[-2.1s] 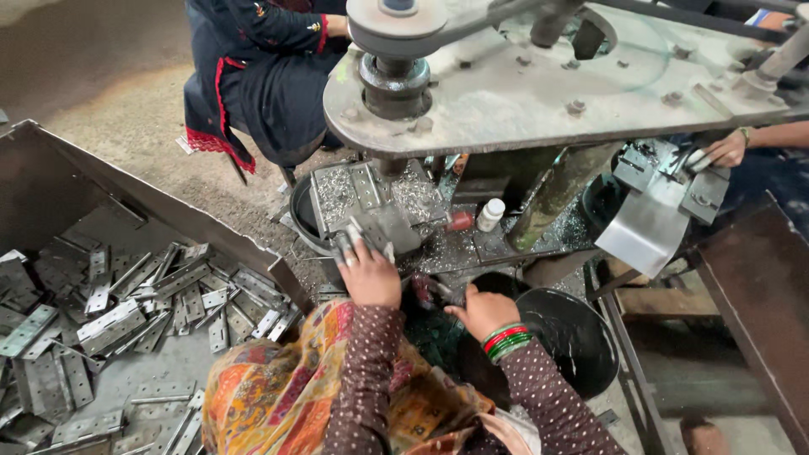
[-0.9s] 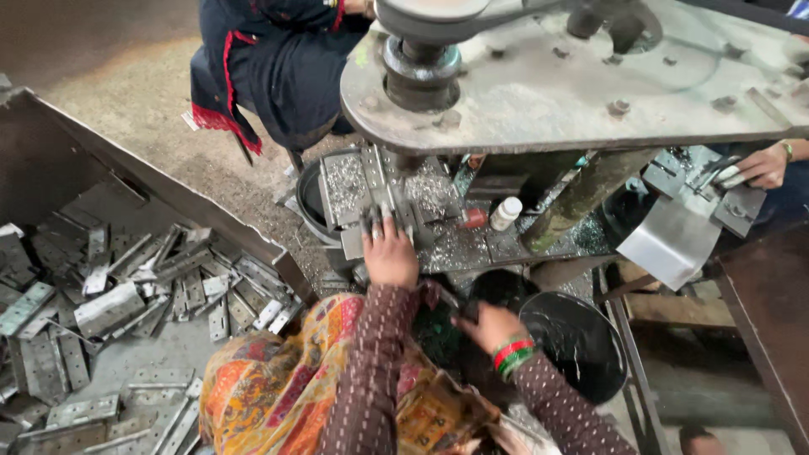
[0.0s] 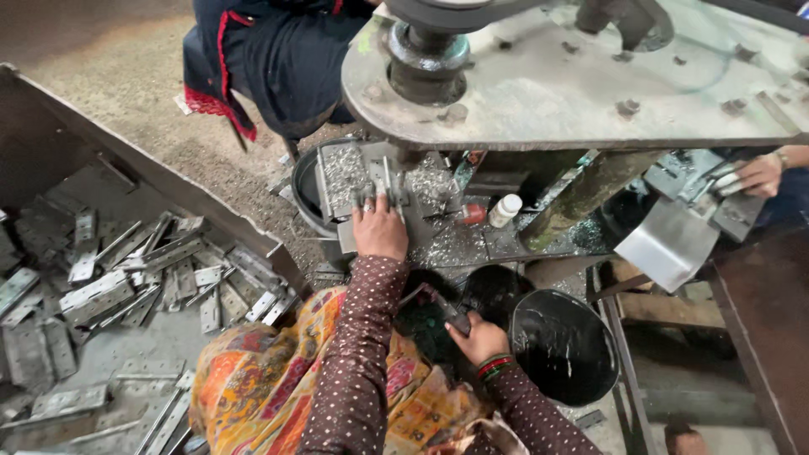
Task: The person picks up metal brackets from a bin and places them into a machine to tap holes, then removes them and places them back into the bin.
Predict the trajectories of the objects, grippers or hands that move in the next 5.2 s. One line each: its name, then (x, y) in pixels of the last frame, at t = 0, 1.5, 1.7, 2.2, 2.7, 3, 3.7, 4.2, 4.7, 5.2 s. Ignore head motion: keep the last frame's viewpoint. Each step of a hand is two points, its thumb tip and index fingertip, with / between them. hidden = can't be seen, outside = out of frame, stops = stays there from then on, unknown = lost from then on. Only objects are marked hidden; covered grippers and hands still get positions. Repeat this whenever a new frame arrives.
machine lever handle: (451, 312) (452, 294) (454, 295) (454, 295) (457, 295) (454, 295) (454, 294) (455, 295) (455, 308) (456, 315)
steel hinge bracket: (384, 176) (419, 236) (409, 224) (380, 230) (402, 230) (407, 230) (398, 210) (399, 211) (393, 201) (391, 199)
left hand: (396, 209)/(391, 203) (402, 256)/(405, 241) (401, 228)/(394, 215) (387, 247)/(355, 233) (410, 251)/(400, 243) (415, 250)/(411, 237) (405, 235)/(396, 229) (411, 239)/(404, 229) (406, 233)/(398, 220) (407, 238)/(398, 226)
right hand: (447, 322)/(469, 320) (453, 312)/(479, 306) (452, 311)/(480, 307) (452, 310)/(481, 307) (454, 311)/(482, 309) (452, 311)/(481, 307) (451, 310)/(479, 307) (454, 314)/(483, 310) (453, 321)/(475, 316) (451, 329)/(464, 321)

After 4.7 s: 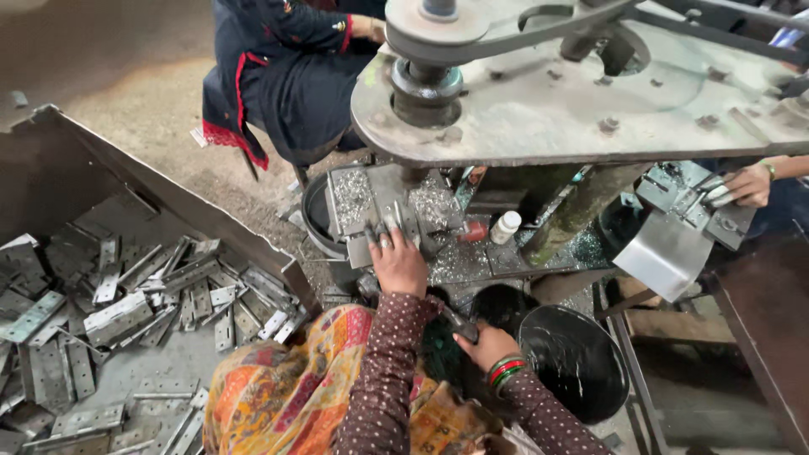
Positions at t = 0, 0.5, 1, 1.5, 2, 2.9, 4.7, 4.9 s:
machine lever handle: (459, 324) (460, 331) (459, 331) (459, 329) (458, 316) (469, 295) hidden (455, 304)
steel hinge bracket: (397, 219) (395, 217) (393, 204) (388, 195) (387, 190) (381, 192) stops
steel hinge bracket: hidden hidden hidden hidden hidden hidden (319, 270) (376, 245)
left hand: (410, 249)/(402, 237) (411, 254)/(402, 243) (405, 236)/(401, 230) (398, 236)/(396, 243) (402, 231)/(397, 235) (257, 327)/(243, 312) (309, 275)/(299, 262) (365, 263)/(358, 245)
right hand: (457, 336)/(478, 332) (455, 345)/(469, 338) (453, 343)/(471, 341) (455, 345)/(473, 342) (458, 339)/(480, 333) (466, 307)/(493, 310) unknown

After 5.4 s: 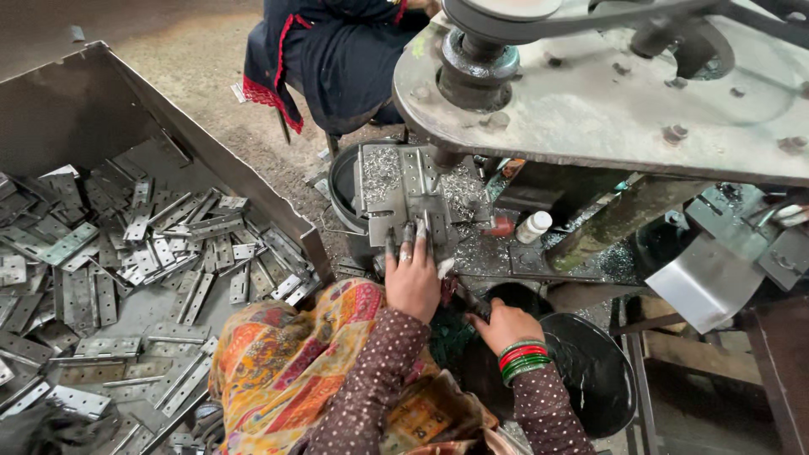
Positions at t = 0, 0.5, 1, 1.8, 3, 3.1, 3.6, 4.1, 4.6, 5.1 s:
machine lever handle: (473, 303) (472, 311) (475, 308) (470, 323) (471, 329) (471, 330) (476, 302) (475, 307) (478, 309) (472, 322)
steel hinge bracket: (420, 172) (417, 164) (417, 160) (412, 149) hidden hidden hidden hidden hidden hidden
steel hinge bracket: (427, 221) (425, 206) (424, 204) (418, 188) (419, 170) (417, 175) (435, 249) (407, 215) (430, 213) (421, 200)
left hand: (430, 264)/(423, 238) (430, 236)/(427, 229) (429, 237)/(426, 227) (427, 219)/(424, 217) (421, 205)/(419, 211) (422, 204)/(420, 209) (431, 264)/(433, 245) (435, 246)/(418, 232) (445, 238)/(431, 222) (429, 233)/(423, 226)
right hand: (469, 316)/(497, 312) (468, 326)/(494, 323) (471, 327)/(495, 324) (462, 334)/(482, 330) (464, 337)/(480, 337) (466, 338)/(484, 338) (471, 315)/(497, 317) (468, 319)/(496, 320) (470, 320)/(497, 320) (465, 330)/(484, 325)

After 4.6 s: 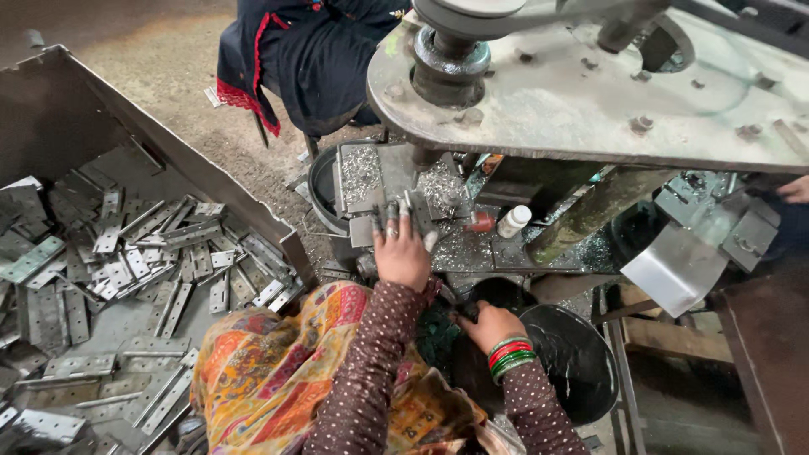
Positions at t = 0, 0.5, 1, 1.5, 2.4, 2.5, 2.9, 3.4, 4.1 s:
machine lever handle: (461, 306) (457, 320) (456, 326) (457, 330) (463, 302) (463, 304) (458, 318) (478, 286) (510, 313)
steel hinge bracket: (408, 212) (400, 200) (399, 195) (399, 184) (397, 177) stops
left hand: (425, 237)/(411, 222) (409, 232)/(403, 226) (405, 225)/(402, 221) (404, 219)/(402, 223) (403, 215)/(402, 217) (405, 213)/(404, 216) (397, 236)/(395, 234) (314, 267)/(297, 241) (188, 242)/(180, 226)
right hand: (453, 317)/(480, 316) (450, 328)/(469, 322) (449, 333)/(469, 329) (449, 338)/(469, 334) (458, 316)/(480, 315) (458, 320)/(479, 319) (452, 327)/(470, 324) (471, 299)/(500, 282) (497, 319)/(520, 307)

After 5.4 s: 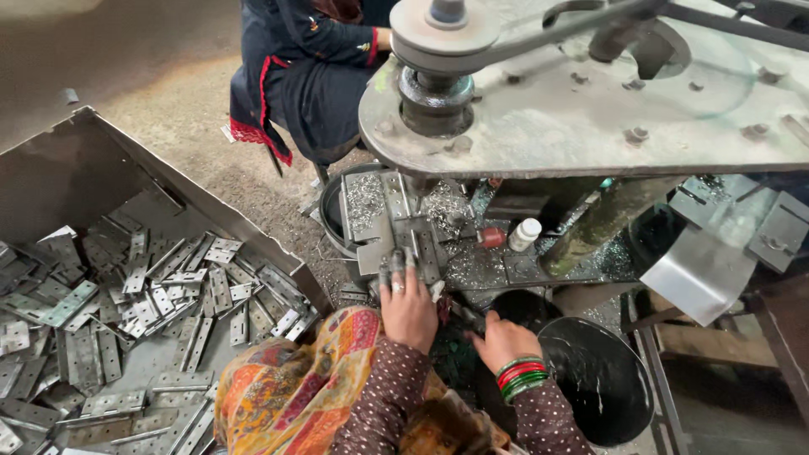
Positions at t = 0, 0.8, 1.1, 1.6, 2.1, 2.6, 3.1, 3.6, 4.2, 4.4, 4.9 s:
machine lever handle: (470, 317) (467, 336) (471, 345) (469, 327) (468, 326) (466, 319) (468, 343) (472, 320) (468, 324) stops
steel hinge bracket: (417, 246) (406, 225) (408, 218) (404, 205) (399, 199) (399, 196) (401, 194) (416, 261) (392, 241) (387, 248) (407, 234)
left hand: (424, 290)/(414, 274) (414, 259)/(408, 251) (413, 248)/(411, 240) (407, 235)/(406, 238) (406, 235)/(403, 243) (401, 227)/(402, 225) (403, 228)/(403, 226) (416, 294)/(415, 271) (406, 262)/(401, 244) (394, 271)/(366, 246) (417, 261)/(409, 254)
right hand: (469, 334)/(494, 326) (462, 344)/(484, 336) (464, 354)/(486, 349) (467, 349)/(489, 344) (466, 346)/(492, 340) (464, 335)/(486, 333) (464, 353)/(483, 340) (468, 336)/(492, 329) (463, 338)/(490, 331) (464, 339)/(490, 334) (466, 344)/(491, 337)

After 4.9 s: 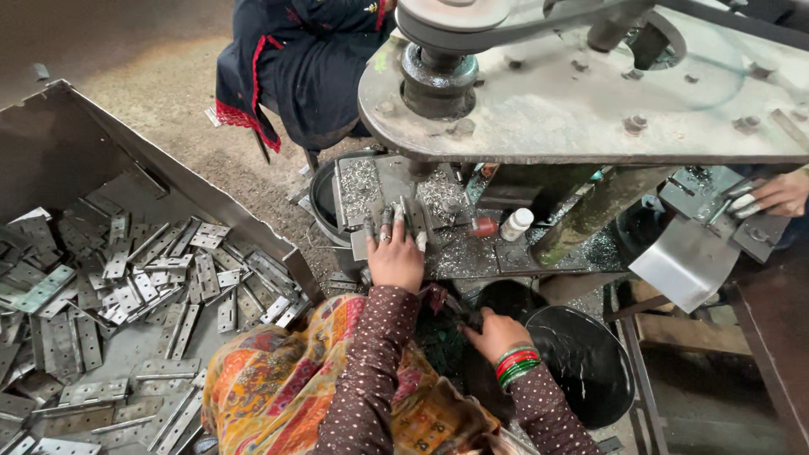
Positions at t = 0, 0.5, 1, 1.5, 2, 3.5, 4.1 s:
machine lever handle: (464, 313) (466, 309) (465, 320) (462, 322) (463, 334) (483, 298) (474, 309)
steel hinge bracket: (403, 219) (404, 215) (402, 210) (401, 197) (399, 190) (405, 180) (405, 180)
left hand: (415, 246)/(407, 238) (412, 244)/(408, 235) (413, 241)/(408, 236) (411, 229)/(407, 231) (406, 224)/(403, 225) (186, 324)/(168, 320) (207, 308)/(194, 289)
right hand: (462, 329)/(486, 322) (462, 326)/(487, 322) (461, 328)/(479, 321) (456, 332)/(475, 328) (456, 340)/(472, 334) (483, 319)/(505, 296) (472, 323)/(499, 315)

